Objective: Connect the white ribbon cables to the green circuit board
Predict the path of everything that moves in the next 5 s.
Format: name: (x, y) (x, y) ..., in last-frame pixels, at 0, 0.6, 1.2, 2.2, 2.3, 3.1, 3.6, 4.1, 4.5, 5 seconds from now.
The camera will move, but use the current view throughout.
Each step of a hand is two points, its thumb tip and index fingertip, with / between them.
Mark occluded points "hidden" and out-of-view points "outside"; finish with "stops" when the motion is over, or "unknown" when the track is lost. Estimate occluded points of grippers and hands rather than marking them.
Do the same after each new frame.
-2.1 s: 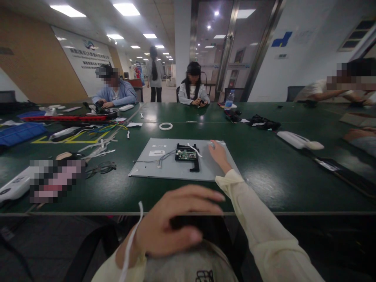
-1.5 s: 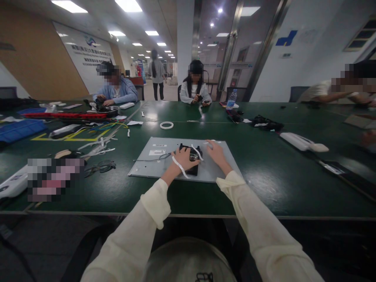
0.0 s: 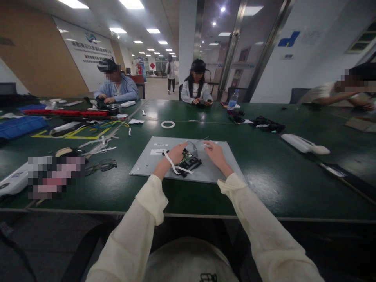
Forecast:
white ribbon strip: (170, 162) (172, 164) (174, 163) (173, 164) (173, 164) (173, 164) (173, 164) (172, 164) (160, 168) (155, 175)
white ribbon strip: (205, 139) (207, 139) (232, 141) (226, 140) (223, 138) (218, 137) (221, 139) (217, 138) (209, 138) (187, 153)
left hand: (180, 154)/(189, 145) (195, 164)/(189, 147) (195, 171)/(198, 154) (195, 174)/(199, 155) (195, 174)/(199, 154) (195, 174)/(199, 154) (194, 173)/(198, 154) (194, 174)/(198, 153) (180, 154)/(183, 147) (172, 160)/(177, 160)
right hand: (206, 148)/(203, 143) (210, 147)/(208, 142) (220, 147)/(222, 140) (213, 146)/(217, 138) (208, 147)/(213, 137) (209, 150)/(209, 136) (211, 147)/(212, 137) (209, 144)/(208, 138) (202, 149)/(198, 143) (191, 174)/(181, 170)

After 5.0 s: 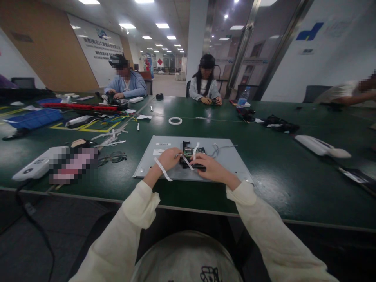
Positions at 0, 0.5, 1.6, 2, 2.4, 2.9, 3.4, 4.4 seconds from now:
white ribbon strip: (163, 169) (163, 170) (163, 170) (168, 170) (167, 163) (167, 163) (170, 157) (173, 162)
white ribbon strip: (196, 150) (195, 150) (189, 156) (190, 154) (190, 154) (190, 153) (198, 150) (199, 150)
left hand: (180, 156)/(184, 156) (184, 157)/(187, 153) (185, 158)/(189, 153) (181, 155)/(182, 153) (181, 155)/(181, 153) (177, 152)/(179, 153) (195, 142)/(196, 150) (195, 149)/(189, 156)
right hand: (199, 171)/(189, 166) (194, 169)/(193, 170) (191, 175)/(188, 172) (192, 171)/(189, 171) (193, 171)/(190, 172) (193, 170)/(191, 171) (201, 153)/(199, 149) (203, 149)/(204, 152)

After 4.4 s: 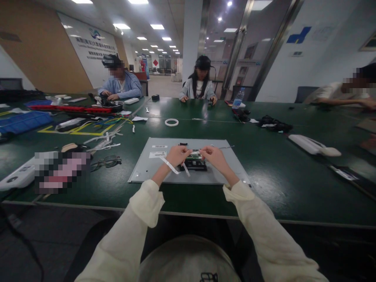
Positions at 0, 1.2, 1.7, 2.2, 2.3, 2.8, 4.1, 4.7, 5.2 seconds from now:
white ribbon strip: (170, 165) (187, 187) (187, 188) (183, 184) (182, 176) (189, 162) (182, 139) (183, 145) (183, 147)
white ribbon strip: (196, 153) (202, 167) stops
left hand: (192, 151)/(186, 158) (199, 170)/(195, 172) (198, 172)/(193, 173) (193, 168)/(190, 169) (192, 160)/(190, 163) (193, 145)/(191, 146) (180, 131)/(183, 142) (179, 145)/(178, 151) (179, 147)/(177, 150)
right hand: (200, 151)/(201, 154) (206, 162)/(208, 162) (210, 162)/(211, 159) (208, 157)/(207, 156) (206, 155)/(204, 159) (197, 166)/(196, 170) (190, 140)/(191, 145) (189, 145)/(189, 148) (187, 148)/(190, 151)

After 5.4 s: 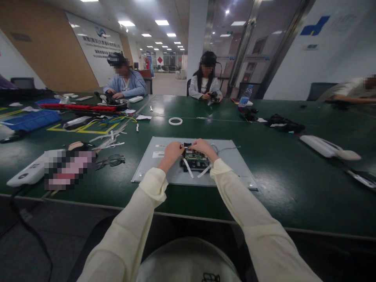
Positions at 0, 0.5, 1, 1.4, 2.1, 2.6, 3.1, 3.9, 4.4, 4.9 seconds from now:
gray flat display panel: (193, 161) (193, 161) (193, 161) (193, 161) (193, 161) (194, 162) (194, 162) (197, 159) (214, 153) (252, 157)
green circuit board in black bracket: (195, 159) (195, 159) (195, 159) (195, 159) (195, 159) (195, 159) (196, 158) (198, 155) (213, 149) (246, 150)
white ribbon strip: (187, 148) (187, 148) (188, 148) (187, 148) (187, 148) (187, 148) (187, 147) (191, 144) (207, 138) (243, 141)
white ribbon strip: (204, 172) (204, 172) (204, 172) (204, 172) (204, 172) (204, 172) (206, 169) (208, 163) (219, 159) hidden
left hand: (183, 147)/(181, 150) (183, 148)/(179, 150) (178, 148)/(176, 149) (176, 147)/(175, 149) (172, 145)/(172, 147) (173, 146)/(172, 148) (172, 143)/(171, 146) (172, 144)/(171, 146) (171, 145)/(171, 147) (176, 147)/(173, 151)
right hand: (190, 148)/(193, 151) (191, 148)/(194, 148) (195, 148)/(196, 145) (197, 143)/(197, 139) (168, 195)/(161, 185) (169, 193)/(160, 185) (170, 183)/(160, 176) (174, 176)/(171, 164) (185, 157)/(187, 150) (215, 144)/(219, 141)

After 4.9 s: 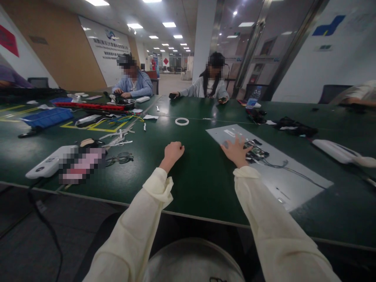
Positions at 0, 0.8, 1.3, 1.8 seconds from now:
gray flat display panel: (261, 160) (301, 167) (308, 167) (310, 167)
green circuit board in black bracket: (255, 153) (301, 162) (308, 163) (310, 163)
right hand: (223, 145)/(227, 143) (260, 144)/(266, 146) (271, 154)/(272, 151) (275, 154)/(280, 155)

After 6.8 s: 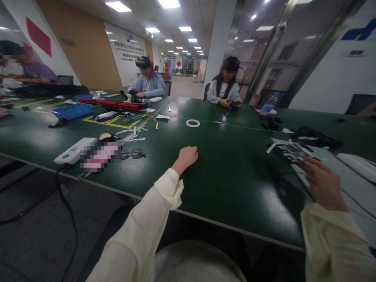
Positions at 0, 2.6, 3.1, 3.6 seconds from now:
white ribbon strip: hidden hidden (251, 143) (186, 155)
left hand: (197, 153)/(195, 154) (202, 154)/(203, 153) stops

